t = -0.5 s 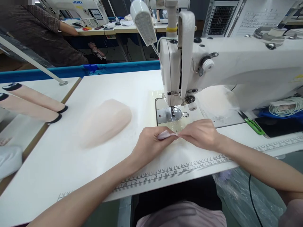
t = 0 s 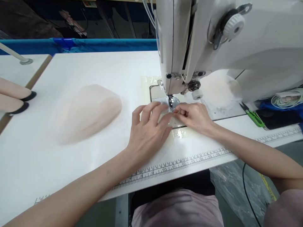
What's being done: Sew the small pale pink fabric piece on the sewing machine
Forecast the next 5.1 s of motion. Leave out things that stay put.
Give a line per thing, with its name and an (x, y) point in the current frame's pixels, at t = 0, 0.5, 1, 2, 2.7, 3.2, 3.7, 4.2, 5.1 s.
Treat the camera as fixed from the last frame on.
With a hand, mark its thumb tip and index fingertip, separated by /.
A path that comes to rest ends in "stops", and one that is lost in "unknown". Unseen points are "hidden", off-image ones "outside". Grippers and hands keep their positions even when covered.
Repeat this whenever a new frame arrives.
small sheer pale pink fabric piece: (170, 117) (171, 114) (172, 114) (173, 114) (173, 113) (169, 117) (170, 108) (173, 115) (171, 108)
left hand: (169, 124)/(172, 114) (175, 127)/(179, 120) (175, 122)/(176, 115) (176, 123)/(177, 113) (175, 121)/(175, 111) (169, 139)/(168, 131) (170, 109)/(169, 115) (172, 120)/(168, 124) (169, 118)/(175, 112)
right hand: (175, 114)/(175, 116) (180, 114)/(174, 111) (179, 114)/(174, 107) (182, 114)/(177, 111) (182, 112)/(177, 108) (184, 120)/(174, 121) (180, 106)/(177, 107) (181, 113)/(178, 114) (183, 109)/(177, 113)

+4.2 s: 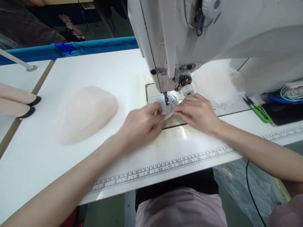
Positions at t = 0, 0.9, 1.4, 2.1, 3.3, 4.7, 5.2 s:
small sheer pale pink fabric piece: (168, 113) (166, 107) (167, 104) (166, 105) (159, 114) (167, 105) (168, 106)
left hand: (167, 119)/(164, 124) (163, 117)/(170, 110) (162, 120)/(172, 113) (163, 116)/(170, 110) (151, 110)/(163, 106) (159, 117)/(171, 109) (161, 118)/(170, 107)
right hand: (176, 111)/(174, 113) (178, 107)/(173, 111) (178, 109)/(170, 110) (178, 106)/(172, 107) (175, 118)/(164, 119) (178, 109)/(171, 101) (178, 111)/(170, 112)

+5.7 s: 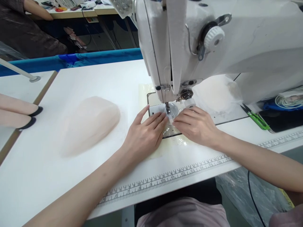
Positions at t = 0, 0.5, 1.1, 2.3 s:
right hand: (179, 121)/(174, 125) (178, 119)/(174, 122) (174, 126)/(174, 123) (177, 129)/(173, 127)

